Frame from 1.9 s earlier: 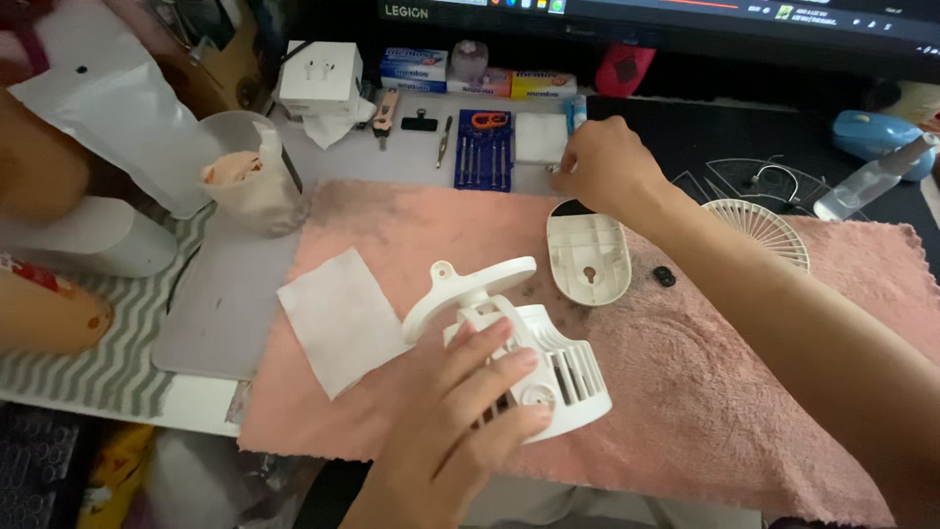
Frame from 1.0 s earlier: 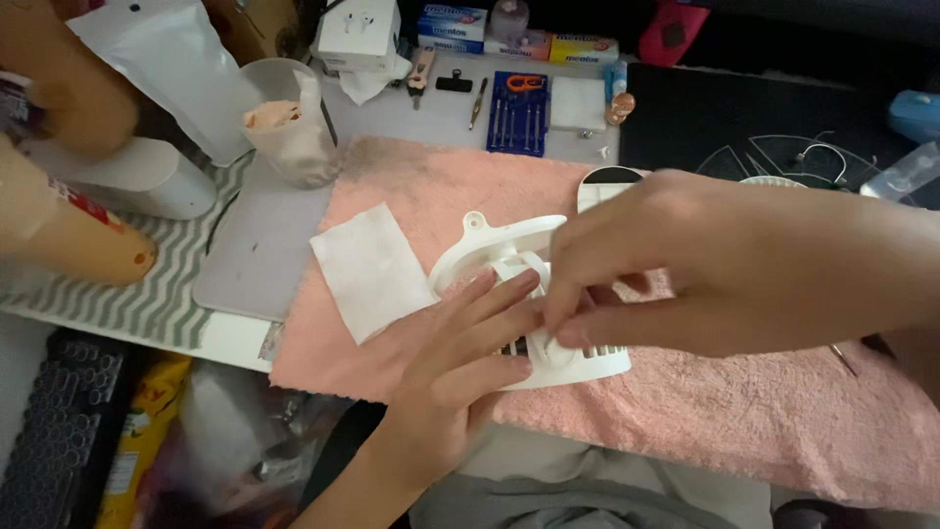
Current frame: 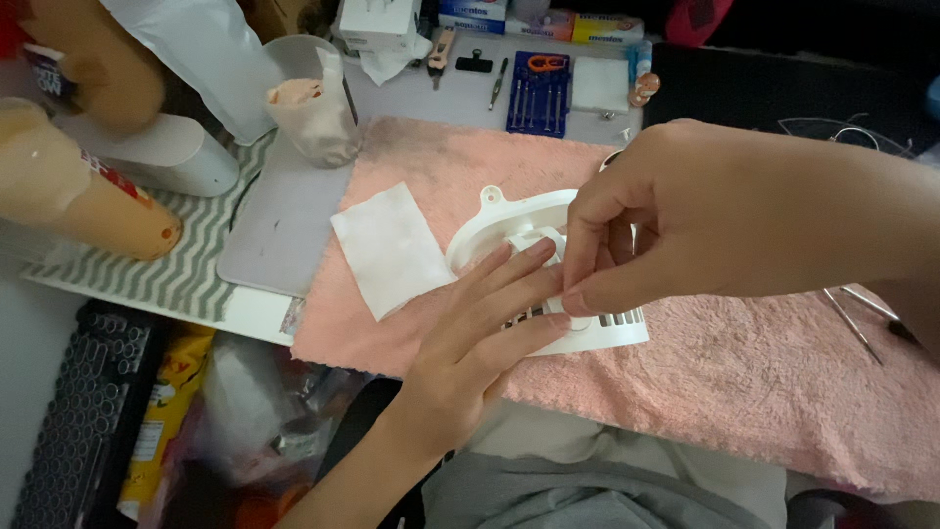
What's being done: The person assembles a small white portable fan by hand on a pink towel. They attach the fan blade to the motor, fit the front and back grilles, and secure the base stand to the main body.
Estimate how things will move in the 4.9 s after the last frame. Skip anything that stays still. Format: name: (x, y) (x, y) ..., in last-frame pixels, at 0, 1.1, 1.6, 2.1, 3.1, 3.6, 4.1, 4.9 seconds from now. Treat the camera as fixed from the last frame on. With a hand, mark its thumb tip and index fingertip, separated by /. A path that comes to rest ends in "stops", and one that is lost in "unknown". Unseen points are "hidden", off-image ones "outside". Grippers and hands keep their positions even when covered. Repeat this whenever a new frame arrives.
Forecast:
white portable fan body: (540, 279) (540, 276) (539, 274) (535, 275) (565, 268) (557, 264) (562, 280) (530, 295)
left hand: (534, 349)/(565, 329) (534, 346)/(568, 326) (533, 348)/(568, 325) (533, 347)/(566, 325) (544, 334)/(582, 306) (539, 353)/(585, 318) (546, 340)/(574, 327) (471, 289)/(456, 304)
right hand: (571, 303)/(585, 324) (573, 306)/(600, 339) (569, 309)/(595, 338) (578, 306)/(597, 333) (670, 131)/(659, 138) (635, 112)/(631, 123) (688, 144)/(687, 146) (696, 149)/(686, 142)

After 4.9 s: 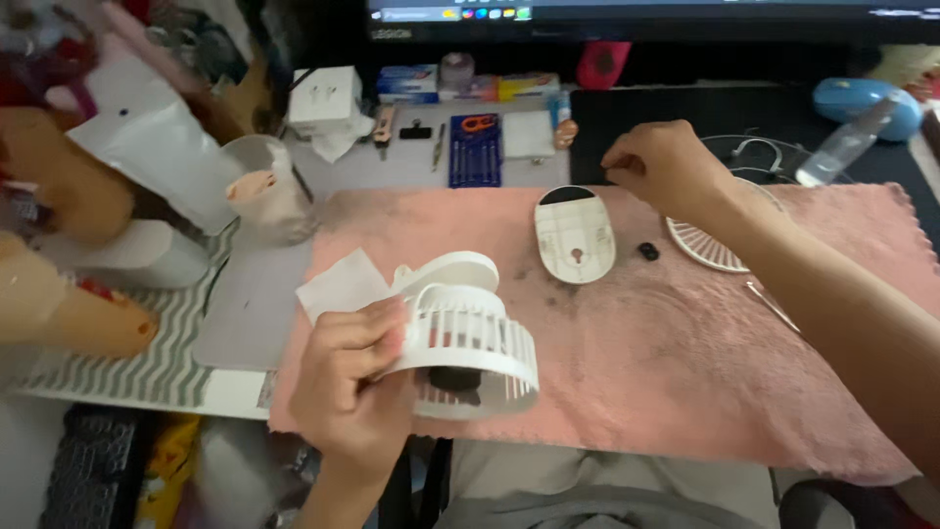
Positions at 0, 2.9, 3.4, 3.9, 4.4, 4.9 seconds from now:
white portable fan body: (463, 338) (476, 291) (521, 295) (521, 291) (530, 295) (558, 292)
round white cap: hidden hidden (549, 356) (600, 337) (619, 337) hidden
left hand: (410, 341)/(397, 357) (482, 235)/(566, 292) (459, 248)/(461, 258) (462, 245)/(448, 241) (472, 253)/(450, 251) (449, 263)/(498, 219)

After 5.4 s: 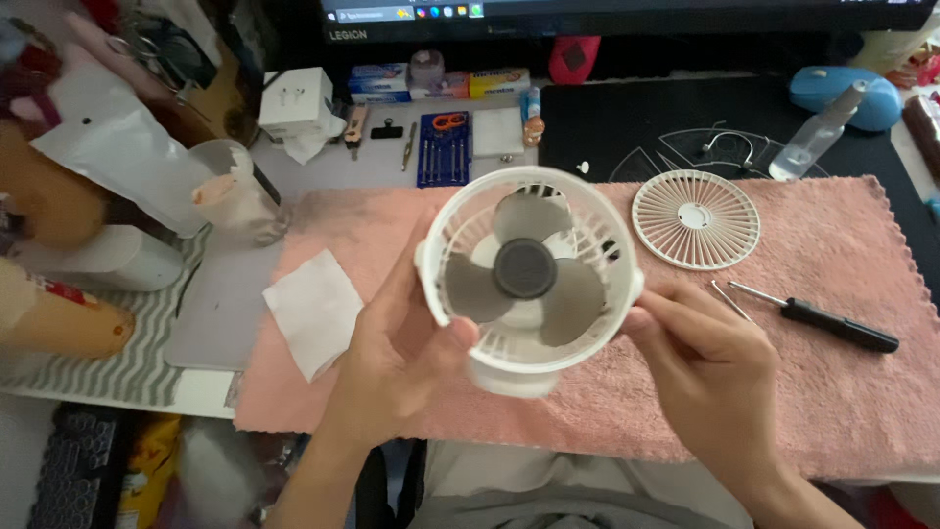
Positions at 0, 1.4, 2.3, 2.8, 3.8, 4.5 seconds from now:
white portable fan body: (527, 276) (537, 266) (537, 293) (533, 277) (533, 292) (517, 300)
left hand: (469, 328)/(443, 217) (425, 305)/(435, 231) (427, 331)/(445, 241) (451, 307)/(441, 236) (450, 309)/(450, 254) (459, 312)/(477, 278)
right hand: (624, 318)/(610, 298) (626, 322)/(595, 325) (629, 328)/(601, 312) (621, 328)/(592, 310) (620, 324)/(587, 321) (583, 373)/(586, 321)

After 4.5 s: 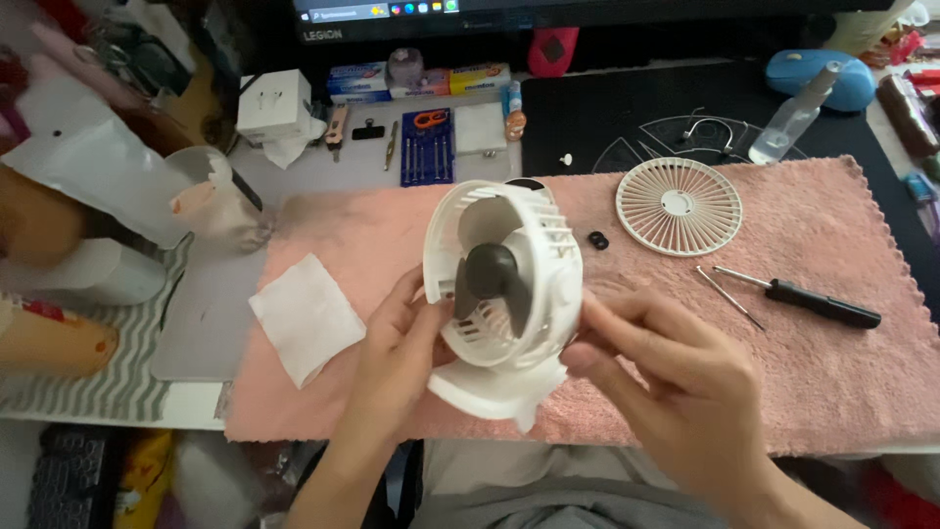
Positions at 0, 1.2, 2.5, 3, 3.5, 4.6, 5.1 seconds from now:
white portable fan body: (502, 294) (502, 282) (505, 302) (511, 303) (517, 315) (523, 323) (520, 326)
thin silver screwdriver: (730, 298) hidden (598, 318) (594, 328) (581, 336) (553, 381) (532, 365)
round white cap: hidden hidden (516, 344) (513, 348) (520, 349) (506, 389) (499, 382)
left hand: (446, 309)/(463, 274) (465, 307)/(467, 255) (473, 322)/(491, 292) (489, 315)/(494, 287) (493, 325)/(502, 294) (523, 367)/(499, 335) (516, 362)/(494, 331)
right hand: (569, 364)/(569, 312) (749, 302)/(745, 289) (586, 309)/(575, 313) (562, 320)/(565, 332) (562, 341)/(549, 341) (592, 447)/(568, 388) (560, 411)/(545, 378)

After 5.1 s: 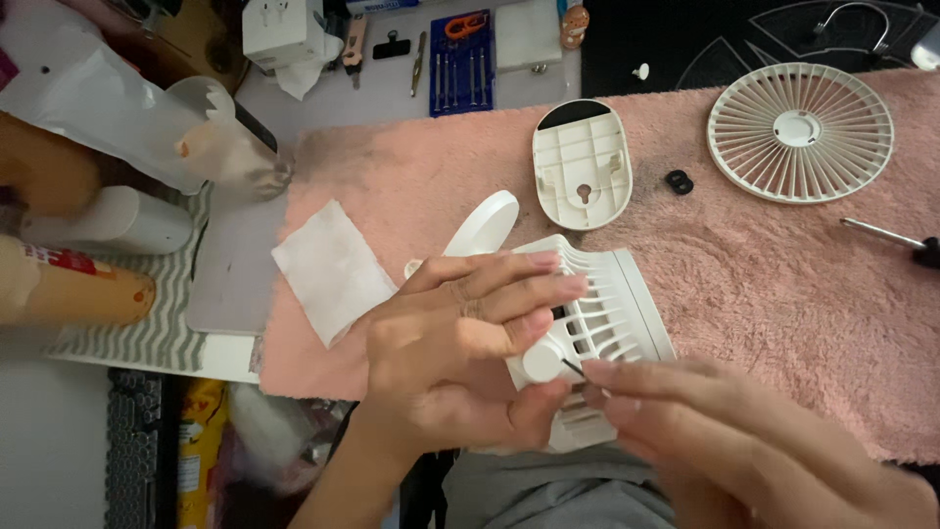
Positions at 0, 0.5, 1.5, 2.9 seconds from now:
white portable fan body: (576, 331) (556, 334) (570, 338) (595, 333)
thin silver screwdriver: (590, 378) (722, 360) (720, 299) (743, 285)
round white cap: (543, 361) (541, 336) (558, 319) (720, 246)
left hand: (569, 380)/(540, 336) (554, 360)/(551, 332) (573, 382)/(554, 332) (615, 392)/(625, 300)
right hand: (626, 440)/(608, 398) (715, 352)/(686, 352) (722, 376)/(693, 372) (746, 298)/(746, 286)

